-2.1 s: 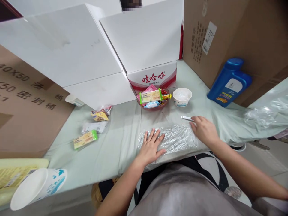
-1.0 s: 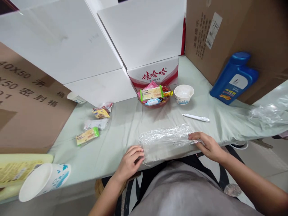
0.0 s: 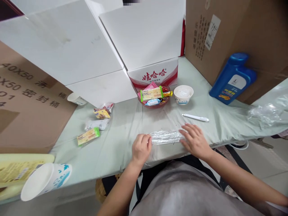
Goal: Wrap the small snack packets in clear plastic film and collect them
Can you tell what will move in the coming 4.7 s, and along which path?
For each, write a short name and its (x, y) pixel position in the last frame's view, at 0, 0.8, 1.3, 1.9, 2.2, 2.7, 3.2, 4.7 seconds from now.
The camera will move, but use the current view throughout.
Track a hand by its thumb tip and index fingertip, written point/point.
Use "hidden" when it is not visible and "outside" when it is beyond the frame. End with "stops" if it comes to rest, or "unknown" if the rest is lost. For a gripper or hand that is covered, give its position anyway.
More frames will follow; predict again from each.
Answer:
clear plastic film: (166, 137) (172, 144) (161, 142) (163, 138) (166, 132) (165, 131) (165, 131) (161, 129)
left hand: (150, 138)/(150, 136) (161, 143)/(167, 138) (166, 161)/(170, 153) (163, 154)/(164, 146) (162, 146)/(163, 138) (163, 145)/(166, 141) (164, 146)/(166, 141) (158, 139)/(162, 137)
right hand: (181, 140)/(178, 131) (198, 160)/(191, 164) (155, 132)/(151, 133) (156, 126)/(156, 126) (164, 119)/(163, 119) (162, 120)/(162, 119) (162, 120)/(163, 118) (167, 139)/(167, 140)

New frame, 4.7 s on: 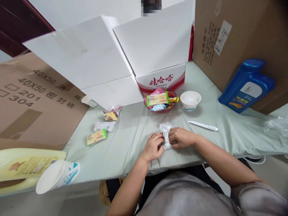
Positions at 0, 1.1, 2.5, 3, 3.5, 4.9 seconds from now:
clear plastic film: (166, 135) (165, 133) (172, 131) (168, 131) (184, 101) hidden
left hand: (162, 146)/(166, 143) (168, 149)/(165, 144) (169, 147)/(172, 138) (168, 147)/(171, 137) (163, 142)/(166, 139) (110, 125)/(108, 123)
right hand: (172, 146)/(172, 147) (172, 149)/(168, 142) (177, 124)/(176, 122) (169, 131)/(166, 129) (184, 102)/(180, 99) (198, 126)/(200, 122)

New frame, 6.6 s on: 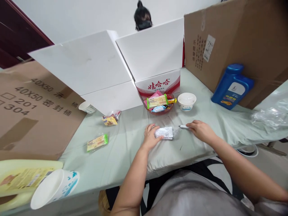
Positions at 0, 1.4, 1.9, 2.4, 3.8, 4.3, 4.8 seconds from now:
clear plastic film: (166, 133) (162, 133) (160, 138) (158, 149) (166, 150) (156, 153) (164, 148)
white snack packet: (164, 133) (163, 136) (165, 140) (164, 142) (159, 88) (164, 91) (164, 91)
white pen-shaped cutter: (191, 128) (202, 125) stops
left hand: (162, 135)/(159, 128) (153, 129)/(154, 131) (153, 150)/(155, 147) (154, 146)/(151, 142) (156, 142)/(155, 132) unknown
right hand: (190, 128)/(186, 126) (174, 142)/(171, 139) (183, 146)/(179, 147) (179, 160)/(178, 160) (163, 90)/(161, 85) (152, 141)/(149, 136) (180, 150)/(179, 150)

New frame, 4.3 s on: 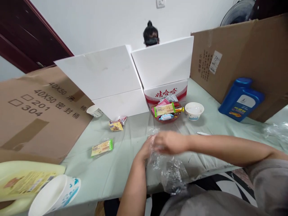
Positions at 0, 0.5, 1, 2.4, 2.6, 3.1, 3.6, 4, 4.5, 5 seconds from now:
clear plastic film: (167, 165) (171, 158) (174, 160) (174, 154) (177, 153) (179, 154) (178, 150) (175, 150) (172, 147) (177, 147)
right hand: (160, 151)/(157, 145) (188, 162)/(187, 162) (189, 172)/(181, 165) (176, 152)/(175, 135) (183, 148)/(180, 139) (211, 166)/(205, 165) (203, 148)/(200, 148) (200, 140)/(198, 142) (192, 135)/(193, 136) (192, 136)/(193, 136)

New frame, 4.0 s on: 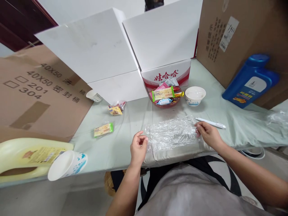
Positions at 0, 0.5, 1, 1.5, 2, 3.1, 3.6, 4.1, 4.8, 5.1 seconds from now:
clear plastic film: (171, 133) (169, 131) (173, 131) (171, 132) (169, 135) (170, 132) (170, 133) (177, 139) (179, 134) (177, 135)
left hand: (147, 138)/(143, 132) (146, 130)/(145, 125) (162, 135)/(162, 129) (169, 144)/(167, 129) (154, 152)/(155, 146) (149, 132)/(148, 129) (166, 141)/(162, 129) (169, 142)/(166, 134) (171, 151)/(179, 152) (169, 151)/(176, 152)
right hand: (197, 125)/(195, 127) (190, 121)/(190, 122) (189, 121)/(190, 122) (177, 139)/(175, 125) (182, 143)/(179, 131) (191, 125)/(191, 126) (177, 145)/(175, 130) (202, 152)/(196, 143) (179, 129)/(175, 129) (172, 125)/(169, 121)

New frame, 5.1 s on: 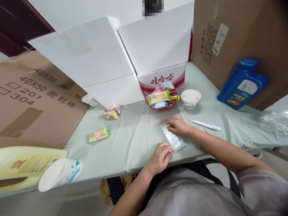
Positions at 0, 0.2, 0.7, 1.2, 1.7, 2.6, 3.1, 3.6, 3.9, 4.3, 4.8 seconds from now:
clear plastic film: (174, 139) (174, 138) (174, 137) (167, 129) (167, 129) (169, 129) (170, 127) (172, 128) (168, 127) (176, 109) (185, 99)
left hand: (166, 156)/(173, 156) (168, 156)/(174, 156) (167, 140)/(170, 140) (162, 127)/(164, 126) (164, 128)/(165, 123) (163, 133)/(171, 131) (160, 128)/(166, 127) (169, 133)/(170, 134) (163, 128)/(163, 129) stops
right hand: (169, 129)/(166, 125) (169, 129)/(166, 122) (168, 129)/(167, 124) (170, 137)/(168, 132) (171, 136)/(172, 137) (173, 127)/(171, 128) (171, 124)/(172, 124) (173, 121)/(172, 121) (171, 131)/(168, 128) (180, 111)/(175, 111) (181, 99)/(185, 100)

